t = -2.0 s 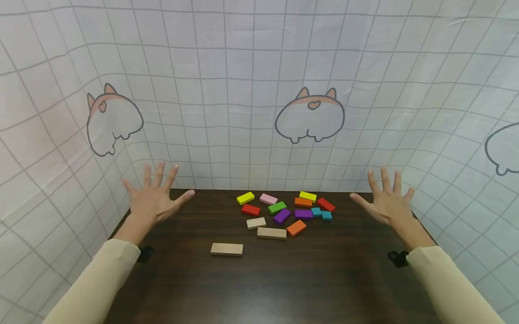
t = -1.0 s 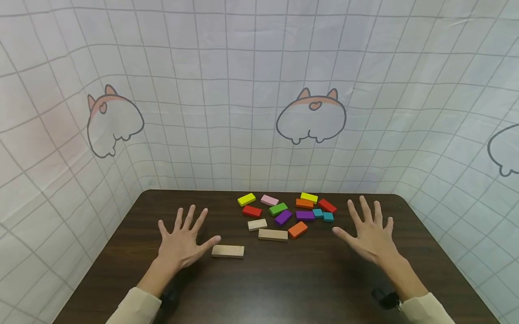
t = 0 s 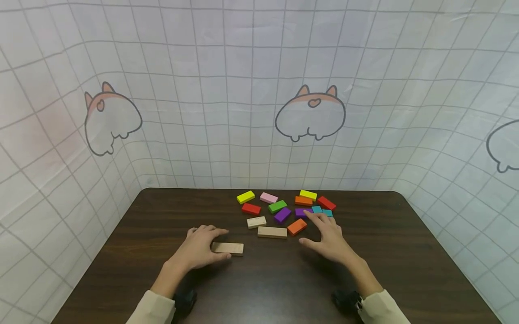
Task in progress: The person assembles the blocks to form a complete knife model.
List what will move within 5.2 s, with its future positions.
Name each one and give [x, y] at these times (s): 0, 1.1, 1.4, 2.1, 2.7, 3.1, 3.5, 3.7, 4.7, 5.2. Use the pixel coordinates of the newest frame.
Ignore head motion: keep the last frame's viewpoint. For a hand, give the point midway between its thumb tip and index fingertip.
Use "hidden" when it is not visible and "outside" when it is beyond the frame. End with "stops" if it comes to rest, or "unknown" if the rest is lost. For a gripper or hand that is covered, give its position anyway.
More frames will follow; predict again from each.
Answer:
long plain wooden block: [228, 248] [228, 248] [228, 248] [231, 246] [234, 245] [236, 245] [239, 245] [240, 244] [240, 244] [235, 242]
long plain wooden block: [272, 232] [272, 231] [272, 233] [277, 240] [278, 244] [276, 244] [274, 245] [273, 245] [270, 244] [266, 242]
right hand: [299, 222] [280, 229] [278, 230] [282, 238] [283, 242] [282, 242] [280, 243] stops

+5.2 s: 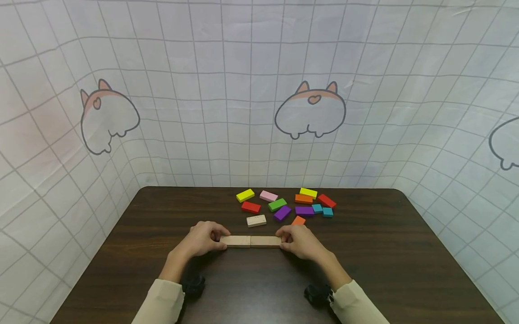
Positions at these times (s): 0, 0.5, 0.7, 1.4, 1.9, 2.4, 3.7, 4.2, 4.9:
orange block: [298, 222] [298, 222] [298, 222] [297, 225] [293, 228] [296, 233] [291, 241] stops
right hand: [277, 238] [276, 238] [277, 236] [297, 222] [295, 225] [299, 231] [293, 239] stops

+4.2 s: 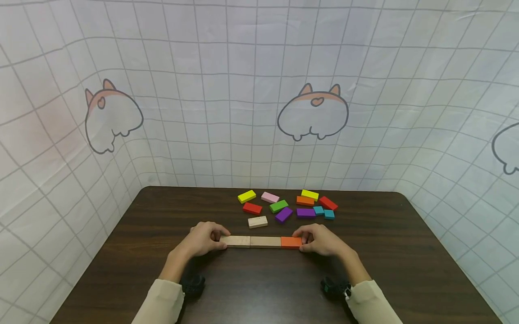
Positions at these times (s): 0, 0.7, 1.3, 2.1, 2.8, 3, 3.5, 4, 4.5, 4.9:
purple block: [306, 212] [306, 212] [306, 212] [306, 213] [305, 214] [306, 215] [313, 223] [323, 239] [318, 244] [312, 242]
right hand: [294, 240] [294, 240] [308, 223] [309, 210] [304, 211] [304, 213] [311, 220] [320, 236] [315, 241] [310, 239]

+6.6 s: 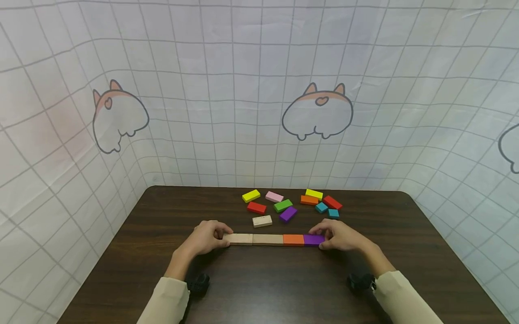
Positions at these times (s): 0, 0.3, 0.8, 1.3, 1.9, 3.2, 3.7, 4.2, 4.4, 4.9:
red block: [332, 202] [332, 202] [332, 202] [332, 202] [334, 203] [335, 204] [337, 205] [347, 208] [351, 213] [348, 234]
right hand: [312, 236] [320, 221] [336, 202] [333, 202] [336, 201] [337, 203] [336, 204] [345, 207] [349, 212] [347, 231]

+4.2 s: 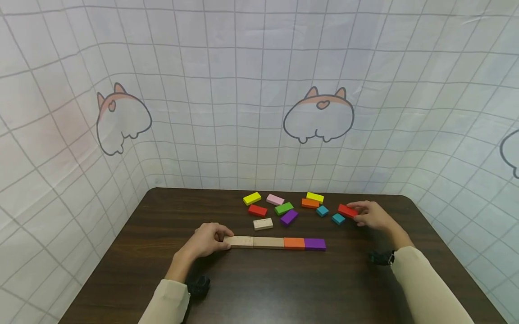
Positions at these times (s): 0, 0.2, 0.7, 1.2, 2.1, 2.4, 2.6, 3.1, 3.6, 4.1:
red block: [348, 212] [352, 216] [349, 237] [342, 243] [336, 244] stops
right hand: [346, 211] [350, 216] [348, 234] [340, 240] [334, 240] [334, 241] [334, 240] [325, 223] [298, 215] [292, 213]

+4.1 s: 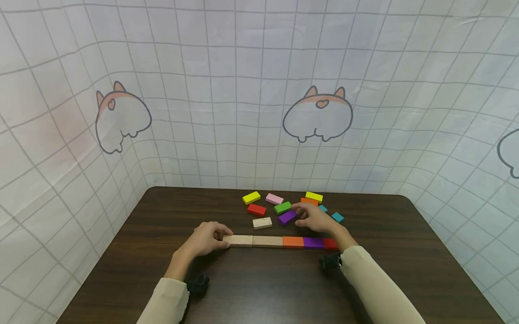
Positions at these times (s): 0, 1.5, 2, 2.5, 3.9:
purple block: [288, 217] [299, 219] [309, 238] [304, 253] [288, 256]
right hand: [291, 212] [300, 218] [311, 237] [305, 250] [292, 252]

